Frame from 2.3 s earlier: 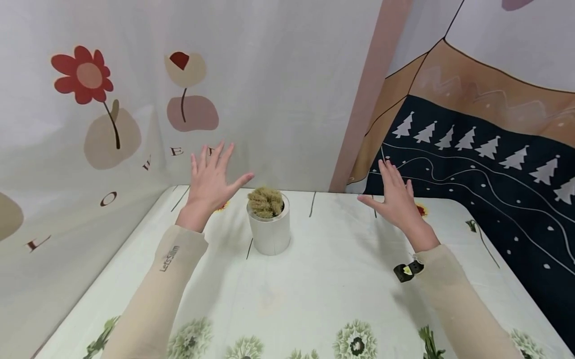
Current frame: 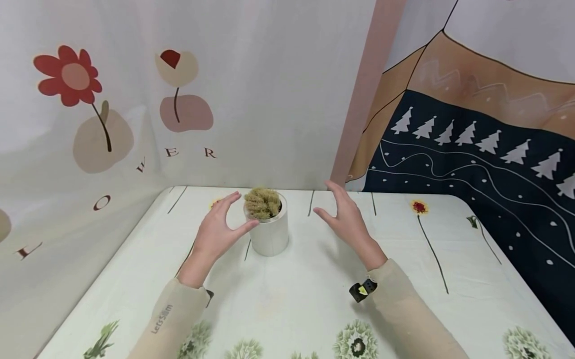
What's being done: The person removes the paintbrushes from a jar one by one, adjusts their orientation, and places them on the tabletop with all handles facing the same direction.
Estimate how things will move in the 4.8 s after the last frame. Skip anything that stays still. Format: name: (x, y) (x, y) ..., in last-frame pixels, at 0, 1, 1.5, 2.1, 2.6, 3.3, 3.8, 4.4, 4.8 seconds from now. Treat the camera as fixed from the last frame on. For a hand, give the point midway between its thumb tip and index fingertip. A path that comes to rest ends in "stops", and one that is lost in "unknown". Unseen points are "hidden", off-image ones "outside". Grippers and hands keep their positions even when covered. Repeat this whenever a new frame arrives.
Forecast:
wide paintbrush with orange handle: hidden hidden hidden (271, 198) (270, 196) (275, 190) (278, 180) (289, 167) (299, 166)
right hand: (313, 195) (281, 197) (273, 199) (267, 199) (266, 199) (273, 181) (277, 166) (292, 147) (303, 145)

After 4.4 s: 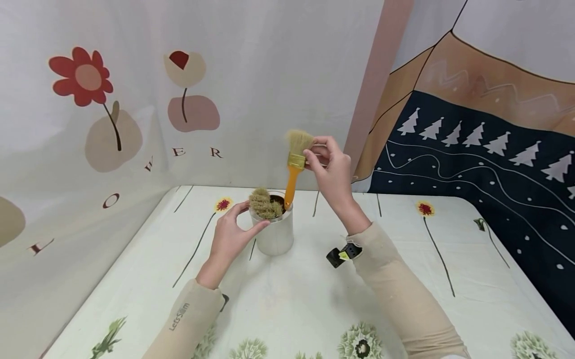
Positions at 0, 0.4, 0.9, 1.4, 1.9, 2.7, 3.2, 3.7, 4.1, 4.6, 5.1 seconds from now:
wide paintbrush with orange handle: (295, 168) (304, 168) (307, 173) (308, 176) (311, 176) (314, 188) (316, 200) (318, 211) (318, 216) stops
right hand: (299, 148) (309, 145) (319, 151) (322, 158) (324, 165) (322, 177) (322, 189) (321, 199) (320, 203) stops

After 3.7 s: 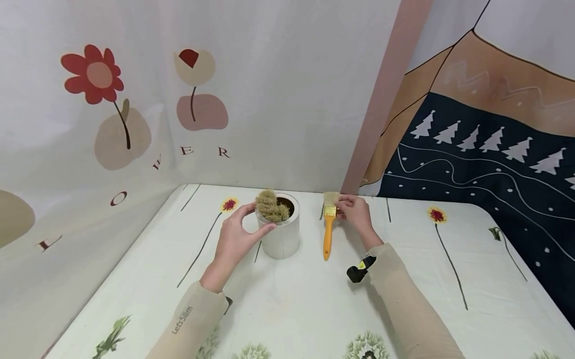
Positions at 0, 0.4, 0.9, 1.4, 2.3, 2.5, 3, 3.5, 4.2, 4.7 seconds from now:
wide paintbrush with orange handle: (329, 221) (328, 225) (326, 228) (326, 229) (326, 237) stops
right hand: (329, 201) (328, 206) (326, 207) (330, 207) (332, 206) (331, 205) (325, 202) (316, 201) (305, 201) (297, 201)

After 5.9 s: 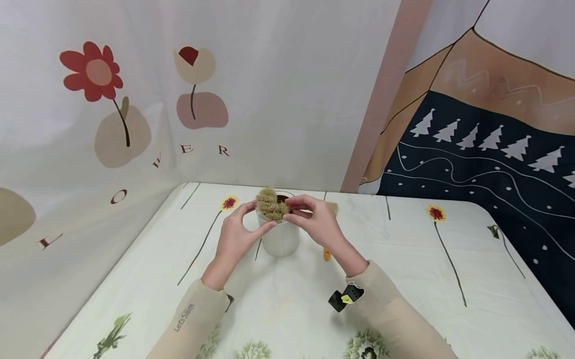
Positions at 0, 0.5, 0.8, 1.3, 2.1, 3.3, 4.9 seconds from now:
narrow paintbrush with orange handle: hidden (282, 211) (283, 212) (282, 210) (284, 205) (295, 194) (341, 182)
right hand: (277, 210) (276, 213) (277, 212) (278, 210) (281, 200) (297, 174) (353, 158)

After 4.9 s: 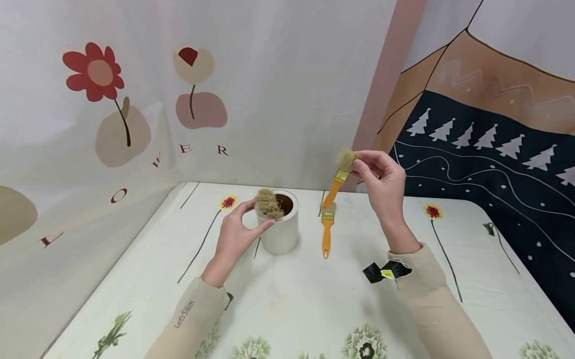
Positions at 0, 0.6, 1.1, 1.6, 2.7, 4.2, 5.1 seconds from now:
narrow paintbrush with orange handle: (338, 181) hidden hidden (358, 188) (354, 218) (349, 225) (350, 241)
right hand: (350, 157) (360, 163) (364, 166) (365, 172) (355, 191) (348, 204) (349, 197)

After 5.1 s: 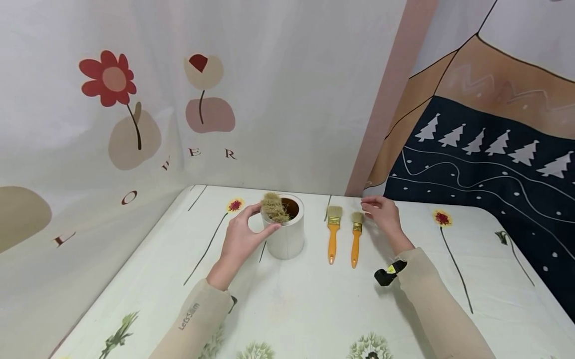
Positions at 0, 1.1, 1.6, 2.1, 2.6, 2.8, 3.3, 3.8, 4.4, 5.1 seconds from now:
right hand: (356, 202) (336, 199) (326, 202) (316, 206) (308, 209) (304, 210) (294, 213) (280, 218) (274, 222) (278, 213)

